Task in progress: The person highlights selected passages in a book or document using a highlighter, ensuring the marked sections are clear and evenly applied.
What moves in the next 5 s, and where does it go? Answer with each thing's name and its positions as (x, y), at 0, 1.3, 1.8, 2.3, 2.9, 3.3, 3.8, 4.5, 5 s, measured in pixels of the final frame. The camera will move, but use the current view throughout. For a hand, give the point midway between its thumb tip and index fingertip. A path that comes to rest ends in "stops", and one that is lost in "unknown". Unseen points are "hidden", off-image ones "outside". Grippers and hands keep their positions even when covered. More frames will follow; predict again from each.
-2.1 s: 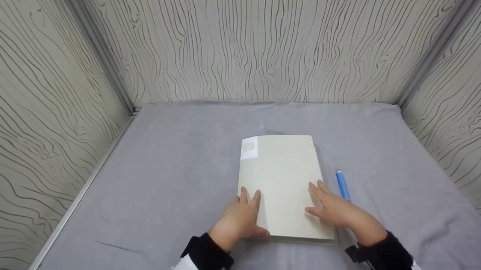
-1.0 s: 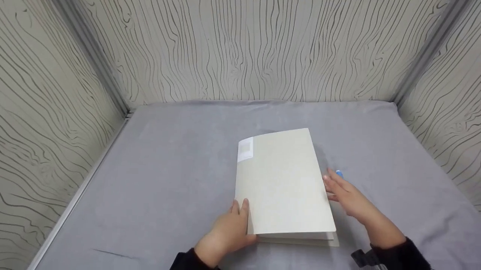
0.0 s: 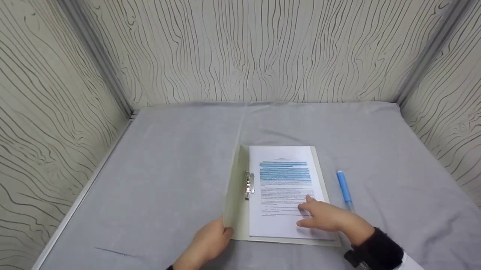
cream document folder: (252, 187) (236, 185) stops
blue highlighter: (344, 187) (344, 187) (344, 187) (344, 187) (344, 187) (344, 188) (332, 177) (315, 178) (319, 177)
clear highlighter cap: (350, 207) (350, 207) (350, 207) (350, 207) (350, 208) (351, 209) (341, 198) (291, 192) (292, 191)
left hand: (239, 230) (175, 202) (222, 221) (251, 213) (255, 221) (256, 222) (259, 208) (299, 203) (302, 205)
right hand: (303, 223) (302, 225) (303, 225) (304, 223) (315, 202) (348, 195) (338, 189) (307, 185) (310, 183)

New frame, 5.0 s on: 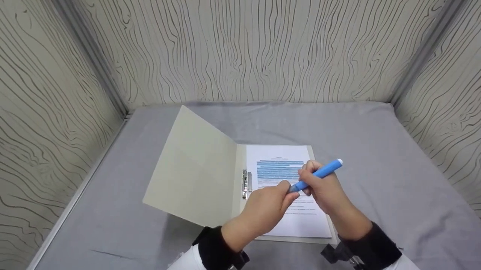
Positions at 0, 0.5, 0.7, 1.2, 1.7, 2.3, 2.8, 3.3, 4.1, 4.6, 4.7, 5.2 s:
blue highlighter: (318, 175) (343, 170) (353, 167) (347, 174) (320, 168) (281, 163) (270, 163) (269, 164) (268, 164) (269, 164) stops
clear highlighter cap: (289, 191) (277, 208) (276, 217) (273, 238) (271, 256) stops
left hand: (299, 204) (286, 225) (282, 255) (280, 266) (269, 211) (267, 199) (266, 200) unknown

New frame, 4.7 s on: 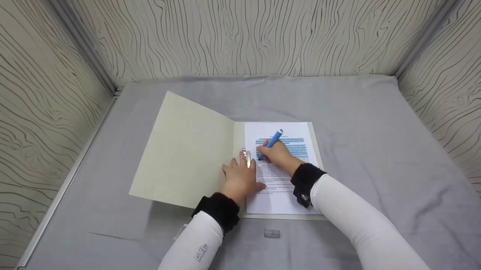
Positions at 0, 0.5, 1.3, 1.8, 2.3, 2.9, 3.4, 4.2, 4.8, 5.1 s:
blue highlighter: (271, 143) (273, 143) (272, 144) (273, 144) (273, 144) (275, 144) (277, 143) (279, 144) stops
right hand: (266, 156) (267, 157) (267, 157) (267, 157) (267, 157) (270, 157) (271, 157) (273, 157) stops

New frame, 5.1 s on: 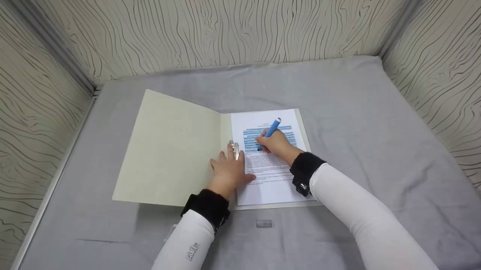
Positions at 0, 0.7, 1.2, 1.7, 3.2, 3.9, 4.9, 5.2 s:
blue highlighter: (270, 133) (272, 132) (273, 132) (274, 132) (277, 132) (280, 131) stops
right hand: (265, 147) (267, 147) (268, 146) (269, 146) (272, 146) (274, 145) stops

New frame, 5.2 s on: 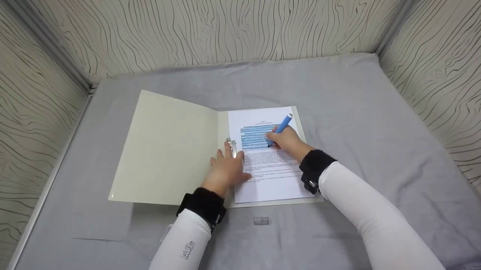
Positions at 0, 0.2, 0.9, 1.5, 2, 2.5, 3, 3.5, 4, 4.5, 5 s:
blue highlighter: (280, 129) (281, 129) (283, 129) (285, 129) (287, 129) (288, 129) (289, 129) (291, 128) stops
right hand: (275, 142) (276, 143) (278, 143) (280, 143) (282, 142) (283, 142) (284, 142) (285, 142) (286, 141) stops

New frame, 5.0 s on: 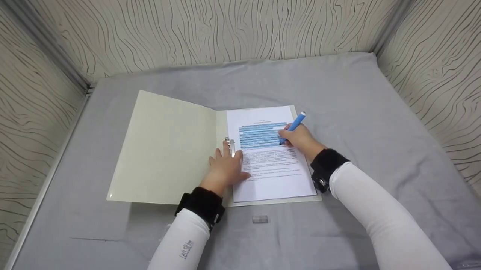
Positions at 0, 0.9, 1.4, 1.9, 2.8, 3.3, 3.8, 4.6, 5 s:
blue highlighter: (293, 127) (295, 127) (297, 127) (297, 127) (299, 127) (300, 127) (302, 126) stops
right hand: (287, 140) (289, 140) (291, 140) (292, 140) (293, 140) (295, 140) stops

